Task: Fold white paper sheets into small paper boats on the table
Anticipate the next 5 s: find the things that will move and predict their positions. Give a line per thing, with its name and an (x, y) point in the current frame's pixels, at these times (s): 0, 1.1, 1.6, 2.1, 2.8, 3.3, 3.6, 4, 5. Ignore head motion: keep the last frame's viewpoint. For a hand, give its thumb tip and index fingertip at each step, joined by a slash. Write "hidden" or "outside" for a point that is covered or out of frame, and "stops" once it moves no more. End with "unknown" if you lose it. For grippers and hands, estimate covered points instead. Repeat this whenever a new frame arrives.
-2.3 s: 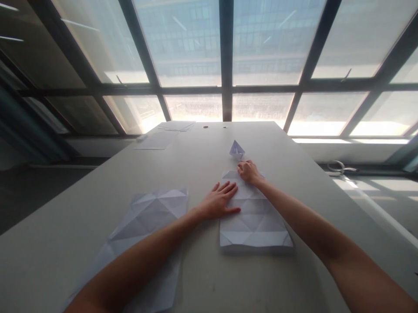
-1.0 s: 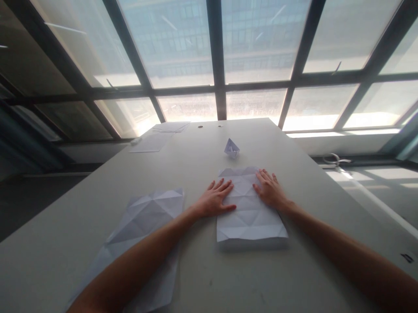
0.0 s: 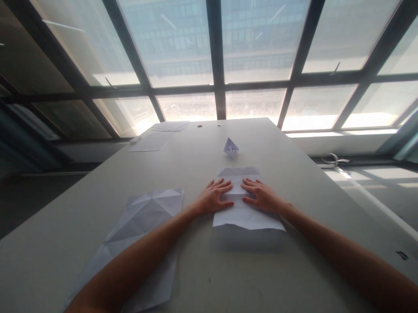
white paper sheet: (244, 200) (241, 197) (239, 189) (237, 186) (238, 192) (237, 196) (238, 197) stops
left hand: (234, 204)/(234, 185) (227, 192)/(232, 190) (218, 178)/(218, 182) (217, 178)/(209, 166) (229, 196)/(234, 187) (236, 206)/(238, 186) (236, 207)/(241, 190) stops
right hand: (244, 199)/(239, 185) (249, 190)/(245, 193) (252, 182)/(251, 178) (253, 181)/(252, 176) (252, 186)/(252, 172) (239, 202)/(235, 184) (241, 197)/(239, 183) (247, 190)/(247, 178) (243, 195)/(241, 181)

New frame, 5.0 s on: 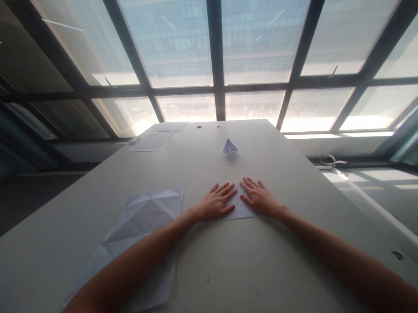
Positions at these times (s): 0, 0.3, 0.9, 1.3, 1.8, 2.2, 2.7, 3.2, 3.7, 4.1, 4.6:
right hand: (242, 196)/(240, 182) (246, 190)/(247, 179) (250, 188)/(251, 178) (250, 187)/(248, 177) (250, 187)/(243, 180) (243, 198)/(238, 202) (243, 196)/(238, 184) (253, 185)/(250, 176) (244, 195)/(238, 186) (243, 200)/(235, 189) (243, 198)/(236, 189)

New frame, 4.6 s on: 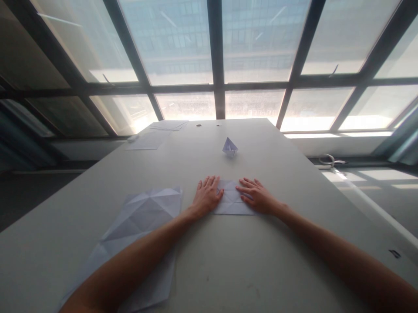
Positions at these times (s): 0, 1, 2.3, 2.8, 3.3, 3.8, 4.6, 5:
left hand: (223, 189)/(220, 178) (232, 199)/(240, 192) (234, 198)/(243, 197) (236, 219)/(244, 193) (236, 219)/(245, 194) (233, 205)/(238, 189) (221, 189)/(231, 182) (233, 202)/(238, 186)
right hand: (242, 197)/(235, 188) (243, 196)/(235, 187) (240, 195)/(233, 187) (242, 193)/(237, 182) (245, 193)/(239, 195) (241, 205)/(236, 186) (249, 188)/(242, 183) (239, 199)/(234, 184)

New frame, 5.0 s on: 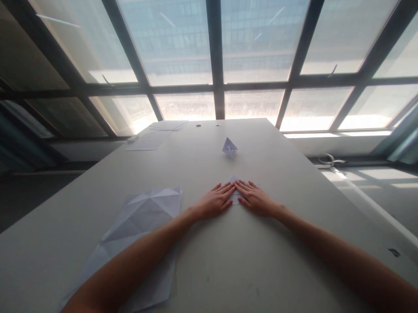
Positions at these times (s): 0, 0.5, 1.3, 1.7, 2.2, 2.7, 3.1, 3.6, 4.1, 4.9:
left hand: (233, 202)/(238, 186) (233, 203)/(235, 186) (232, 201)/(235, 186) (231, 198)/(235, 187) (235, 203)/(236, 188) (236, 206)/(235, 188) (232, 201)/(230, 184) (232, 201)/(236, 186) (229, 197)/(234, 190) (228, 195)/(234, 185)

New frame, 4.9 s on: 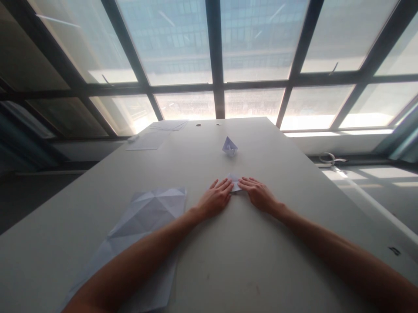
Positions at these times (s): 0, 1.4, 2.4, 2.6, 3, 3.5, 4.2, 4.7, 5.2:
left hand: (229, 194)/(235, 185) (226, 191)/(219, 179) (228, 193)/(224, 182) (228, 193)/(224, 182) (228, 194)/(224, 181) (225, 189)/(225, 182) (221, 179)/(224, 181) (225, 183)/(224, 181) (224, 188)/(224, 188)
right hand: (249, 190)/(236, 184) (242, 192)/(244, 180) (244, 191)/(244, 182) (244, 191)/(244, 183) (244, 192)/(244, 182) (245, 187)/(246, 184) (251, 181)/(251, 183) stops

